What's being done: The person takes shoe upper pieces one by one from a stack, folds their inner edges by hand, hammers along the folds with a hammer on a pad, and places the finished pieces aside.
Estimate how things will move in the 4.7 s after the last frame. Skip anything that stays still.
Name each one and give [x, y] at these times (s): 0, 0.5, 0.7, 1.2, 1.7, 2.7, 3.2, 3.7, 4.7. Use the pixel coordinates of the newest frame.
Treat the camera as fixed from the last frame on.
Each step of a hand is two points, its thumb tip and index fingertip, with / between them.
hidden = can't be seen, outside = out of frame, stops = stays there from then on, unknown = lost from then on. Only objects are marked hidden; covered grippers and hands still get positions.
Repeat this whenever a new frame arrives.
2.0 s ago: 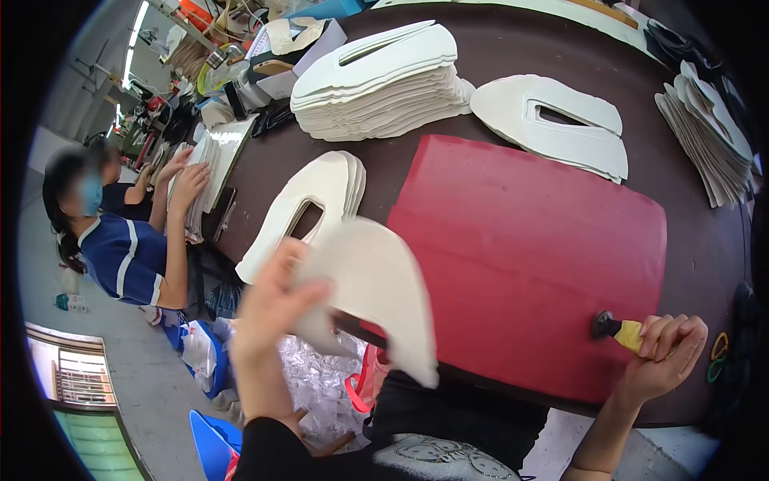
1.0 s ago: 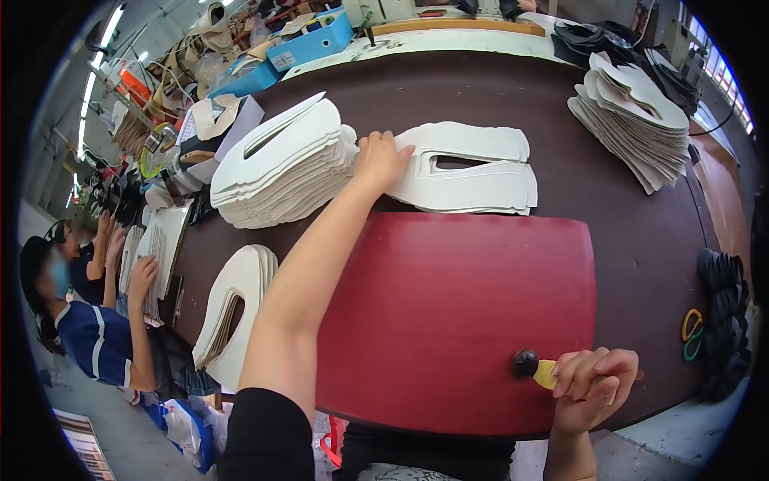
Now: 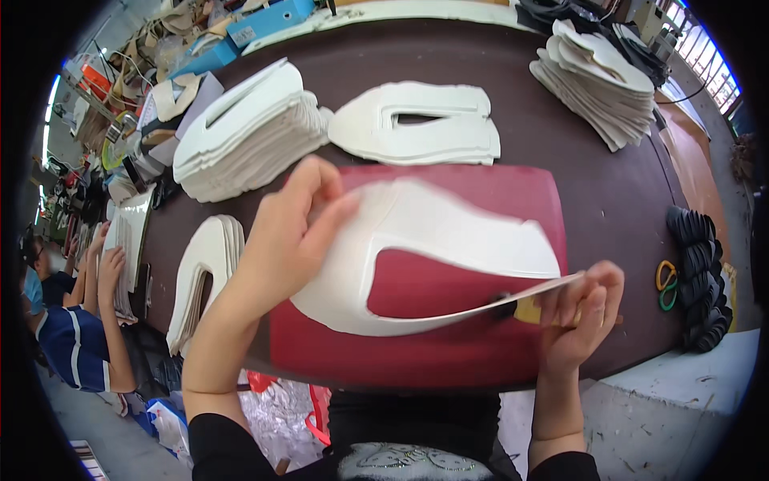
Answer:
hammer with yellow-taped grip: [529, 310] [513, 351] [432, 380] [415, 378] [420, 388] [370, 345] [327, 330] [419, 405] [384, 371]
white U-shaped shoe upper: [361, 247] [319, 319] [323, 321] [320, 325] [324, 322] [297, 322] [298, 321] [351, 295] [360, 310]
left hand: [346, 203]/[328, 198] [421, 385]/[437, 352] [428, 372]/[432, 353] [433, 359]/[430, 356] [410, 352]/[408, 345] [358, 328]/[352, 323] [343, 321]/[337, 319] [388, 336]/[385, 327] [375, 331]/[372, 330]
right hand: [603, 292]/[583, 275] [635, 303]/[579, 315] [517, 376]/[483, 373] [507, 338]/[477, 368] [512, 374]/[475, 395] [391, 278]/[378, 310] [349, 285]/[332, 305] [454, 350]/[416, 352] [448, 359]/[402, 365]

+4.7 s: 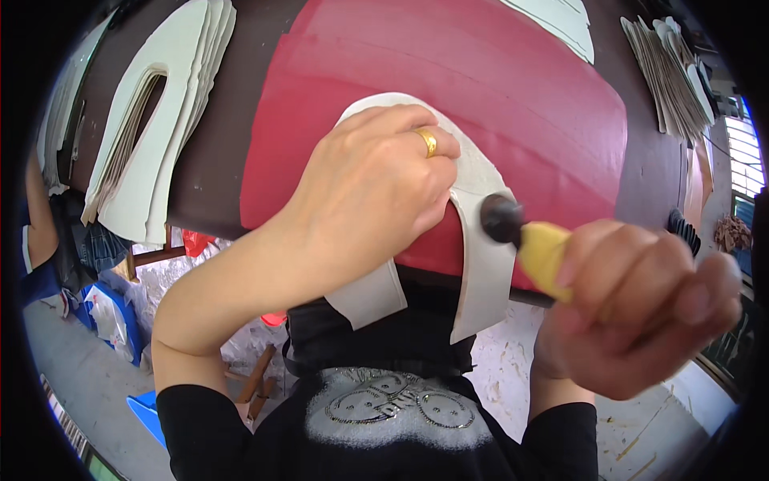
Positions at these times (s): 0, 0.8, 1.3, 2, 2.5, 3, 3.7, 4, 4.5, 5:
hammer with yellow-taped grip: [547, 256] [514, 209] [499, 213] [563, 204] [465, 159] [550, 268] [517, 192] [513, 164] [457, 161] [624, 222]
white U-shaped shoe upper: [408, 150] [446, 159] [451, 172] [447, 167] [422, 160] [494, 208] [489, 223] [483, 214] [471, 219] [536, 229]
left hand: [424, 186]/[425, 183] [443, 192]/[440, 189] [414, 185]/[412, 181] [397, 177]/[399, 171] [381, 179]/[381, 175] [439, 196]/[447, 182] [416, 181]/[421, 175] [404, 183]/[401, 176] [349, 206]/[350, 195] [423, 194]/[423, 189]
right hand: [710, 265]/[659, 259] [652, 179]/[596, 159] [683, 196]/[622, 190] [690, 194]/[639, 244] [658, 130]/[600, 160] [731, 315]/[702, 321] [673, 160]/[607, 149] [669, 121]/[587, 112] [614, 68]/[528, 79] [728, 213]/[711, 201]

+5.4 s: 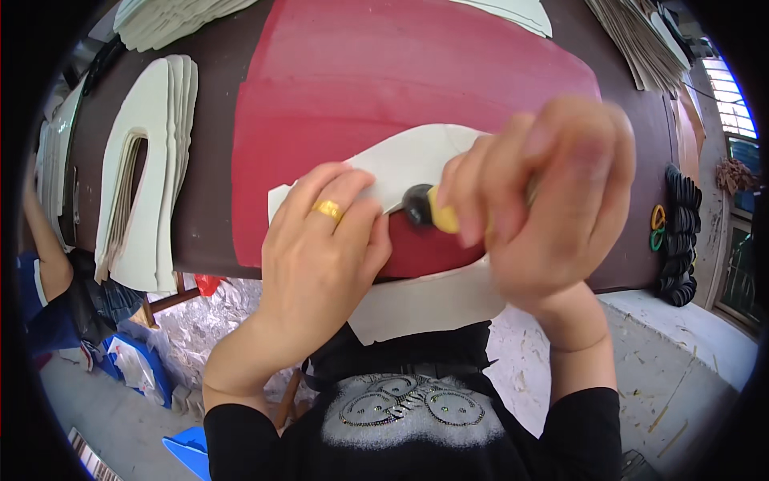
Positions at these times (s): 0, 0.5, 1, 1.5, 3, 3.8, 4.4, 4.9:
hammer with yellow-taped grip: [445, 210] [369, 255] [291, 229] [514, 183] [533, 214] [538, 214] [476, 189] [467, 211]
white U-shaped shoe upper: [493, 198] [456, 185] [378, 172] [456, 227] [412, 196] [418, 196] [406, 198] [394, 191]
left hand: [363, 216]/[365, 211] [315, 242]/[310, 234] [280, 262]/[272, 258] [374, 210]/[399, 186] [402, 237]/[401, 225] [398, 227]/[394, 223] [375, 216]/[370, 202] [354, 221]/[318, 182]
right hand: [591, 84]/[522, 105] [392, 123]/[384, 104] [341, 257]/[342, 266] [726, 156]/[675, 152] [565, 133]/[515, 138] [582, 139]/[526, 138] [604, 146]/[500, 146] [581, 128]/[520, 162]

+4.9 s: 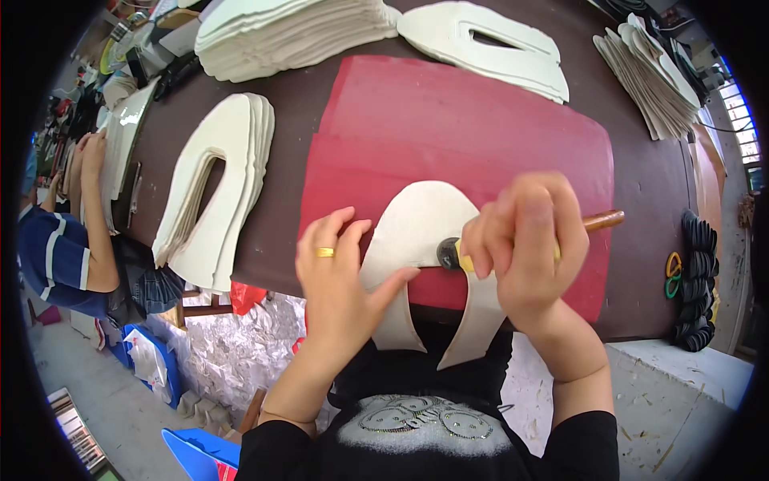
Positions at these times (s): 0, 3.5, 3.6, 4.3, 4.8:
hammer with yellow-taped grip: [469, 254] [510, 277] [524, 284] [463, 254] [446, 251]
white U-shaped shoe upper: [423, 240] [212, 150] stops
white U-shaped shoe upper: [454, 31] [347, 238] [350, 236] [348, 221] [324, 220]
left hand: [389, 264]/[365, 229] [466, 270]/[464, 265] [467, 269]/[465, 265] [427, 255]/[430, 245] [399, 238]/[399, 228]
right hand: [548, 193]/[507, 220] [570, 214]/[539, 247] [600, 234]/[558, 264] [624, 246]/[577, 265] [581, 187]/[518, 224]

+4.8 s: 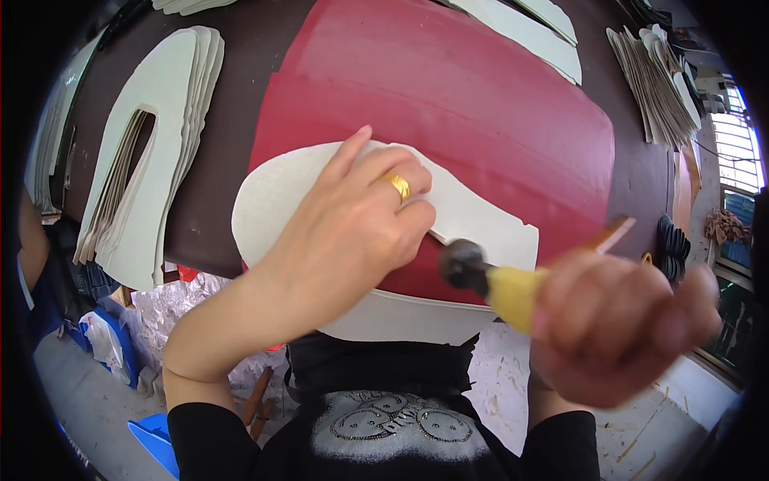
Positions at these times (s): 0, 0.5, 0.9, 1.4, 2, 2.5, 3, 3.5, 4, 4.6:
hammer with yellow-taped grip: [514, 296] [489, 258] [428, 207] [386, 250] [363, 215] [359, 191] [496, 310] [481, 273] [463, 244] [431, 289]
white U-shaped shoe upper: [303, 198] [298, 196] [293, 185] [294, 187] [298, 191] [304, 188] [408, 210] [410, 210] [401, 217] [396, 211]
left hand: [403, 230]/[408, 219] [380, 207]/[380, 198] [358, 199]/[363, 188] [362, 216]/[362, 207] [339, 219]/[338, 210] [333, 207]/[331, 198] [404, 237]/[399, 234] [384, 234]/[382, 230] [365, 240]/[365, 240] [353, 246]/[353, 240]
right hand: [695, 274]/[627, 294] [680, 218]/[610, 233] [583, 93]/[507, 124] [563, 184]/[480, 208] [532, 73]/[437, 119] [451, 86]/[412, 77] [666, 282]/[599, 296] [622, 193]/[549, 174] [644, 197]/[545, 210] [545, 156]/[487, 175]

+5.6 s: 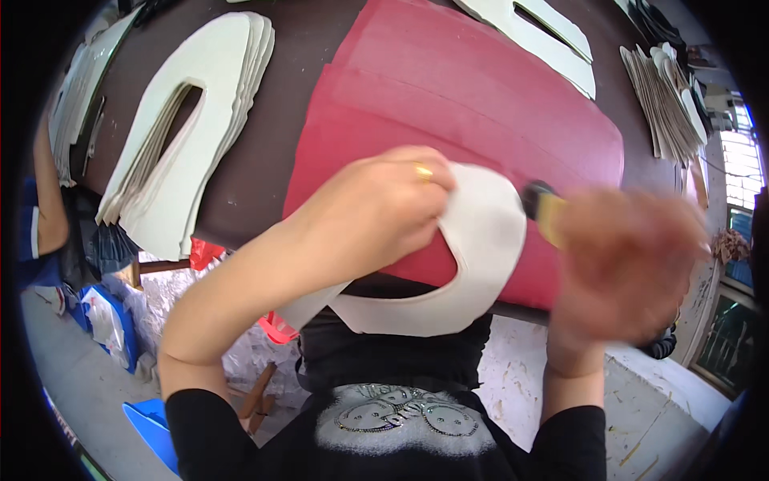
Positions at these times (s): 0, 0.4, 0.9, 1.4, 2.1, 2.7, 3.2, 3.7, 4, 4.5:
hammer with yellow-taped grip: [553, 216] [552, 266] [546, 231] [514, 206] [601, 210] [562, 208] [457, 222] [344, 249] [399, 242] [609, 268]
white U-shaped shoe upper: [475, 234] [498, 246] [502, 261] [490, 259] [514, 262] [527, 256] [476, 200] [400, 200] [366, 202] [431, 232]
left hand: [421, 206]/[419, 202] [454, 220]/[460, 213] [437, 223]/[442, 218] [395, 228]/[397, 224] [398, 236]/[401, 231] [394, 243]/[400, 235] [361, 253]/[359, 243] [321, 254]/[316, 249] [324, 241]/[317, 232] [358, 229]/[331, 199]
right hand: [642, 179]/[606, 183] [663, 257]/[616, 256] [664, 197]/[592, 211] [575, 182]/[548, 184] [691, 206]/[659, 198] [664, 218]/[594, 215] [568, 156]/[526, 184] [457, 148]/[428, 188] [425, 149]/[405, 169] [687, 268]/[672, 267]

